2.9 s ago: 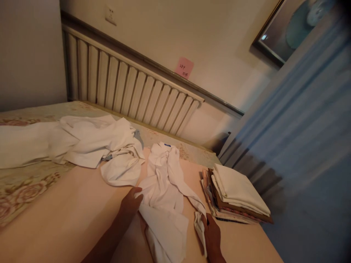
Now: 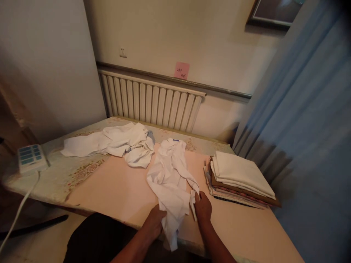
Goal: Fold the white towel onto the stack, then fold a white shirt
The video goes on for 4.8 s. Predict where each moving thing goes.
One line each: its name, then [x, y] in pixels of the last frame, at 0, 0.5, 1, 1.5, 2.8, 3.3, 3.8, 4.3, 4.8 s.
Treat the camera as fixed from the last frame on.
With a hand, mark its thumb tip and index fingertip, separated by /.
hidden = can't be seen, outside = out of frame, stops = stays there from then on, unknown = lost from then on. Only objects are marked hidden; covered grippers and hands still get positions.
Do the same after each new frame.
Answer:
white long-sleeved shirt with blue label: [171, 183] [171, 182] [170, 183] [171, 183] [164, 188] [165, 187] [163, 189] [166, 193] [166, 191]
right hand: [197, 192]/[197, 196] [198, 192]/[197, 196] [197, 192]/[197, 197] [197, 192]/[196, 197] [207, 199]/[206, 199] [187, 214]/[188, 218] [181, 225]/[180, 228] [193, 235]/[192, 240] [193, 217]/[191, 213]

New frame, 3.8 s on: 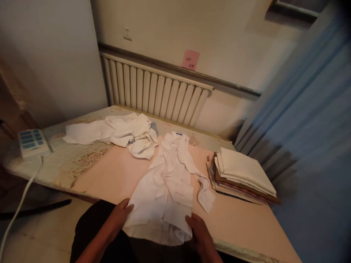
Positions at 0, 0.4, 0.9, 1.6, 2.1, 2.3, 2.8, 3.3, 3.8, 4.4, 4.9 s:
left hand: [136, 204]/[136, 204] [136, 216]/[138, 214] [137, 215]/[137, 216] [136, 221]/[139, 216] [134, 216]/[135, 207] [146, 202]/[147, 191] [158, 190]/[159, 180] [156, 198]/[158, 187] [134, 211]/[129, 207] [145, 219]/[146, 218] [139, 224]/[140, 223]
right hand: [186, 216]/[185, 219] [197, 225]/[196, 229] [198, 209]/[195, 206] [178, 203]/[179, 192] [179, 203]/[180, 192] [179, 203]/[180, 192] [178, 202]/[179, 192] [180, 203]/[180, 192] stops

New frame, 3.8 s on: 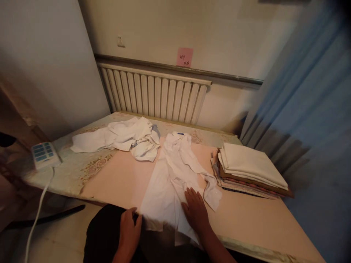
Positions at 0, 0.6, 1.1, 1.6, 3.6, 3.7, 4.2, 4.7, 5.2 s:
left hand: [139, 213]/[136, 209] [150, 221]/[152, 219] [145, 225]/[146, 225] [142, 229]/[143, 227] [152, 179]/[151, 179] [151, 179]/[151, 179] [159, 180]/[160, 179] [164, 180]/[165, 180] [165, 178]/[167, 179]

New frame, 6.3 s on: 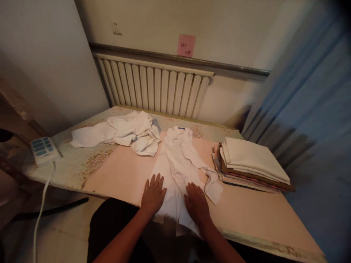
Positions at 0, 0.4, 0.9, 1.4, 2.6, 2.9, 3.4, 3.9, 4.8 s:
white long-sleeved shirt with blue label: [174, 179] [174, 179] [173, 180] [173, 180] [171, 173] stops
left hand: [164, 188]/[163, 178] [144, 199]/[143, 195] [146, 210]/[141, 208] [142, 213]/[144, 215] [156, 162]/[156, 163] [155, 163]/[155, 163] [164, 168]/[166, 163] [167, 171]/[167, 163] [166, 171]/[167, 163]
right hand: [188, 196]/[185, 188] [188, 196]/[185, 188] [188, 196]/[186, 188] [189, 195]/[186, 188] [189, 195]/[185, 186] [189, 195]/[185, 186] [189, 195]/[184, 186] [188, 195]/[185, 185] [184, 180]/[184, 171]

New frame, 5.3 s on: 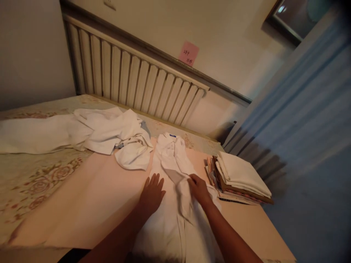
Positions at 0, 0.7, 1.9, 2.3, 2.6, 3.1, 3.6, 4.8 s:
white long-sleeved shirt with blue label: [171, 193] [173, 191] hidden [172, 180] [173, 180] [174, 181] [175, 183] [173, 188]
right hand: [190, 179]/[187, 181] [211, 167]/[210, 168] unknown

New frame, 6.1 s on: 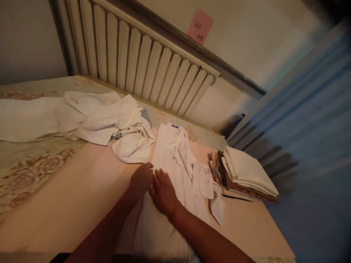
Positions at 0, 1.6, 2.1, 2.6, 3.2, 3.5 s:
left hand: [150, 169]/[153, 167] [151, 170]/[153, 171] [150, 166]/[154, 166] [160, 169]/[160, 175] [151, 179]/[154, 175] [152, 180]/[154, 174]
right hand: [151, 188]/[151, 174] [239, 145]/[238, 142] [245, 177]/[236, 170] [170, 233]/[148, 232] [155, 251]/[137, 232] [162, 247]/[153, 214]

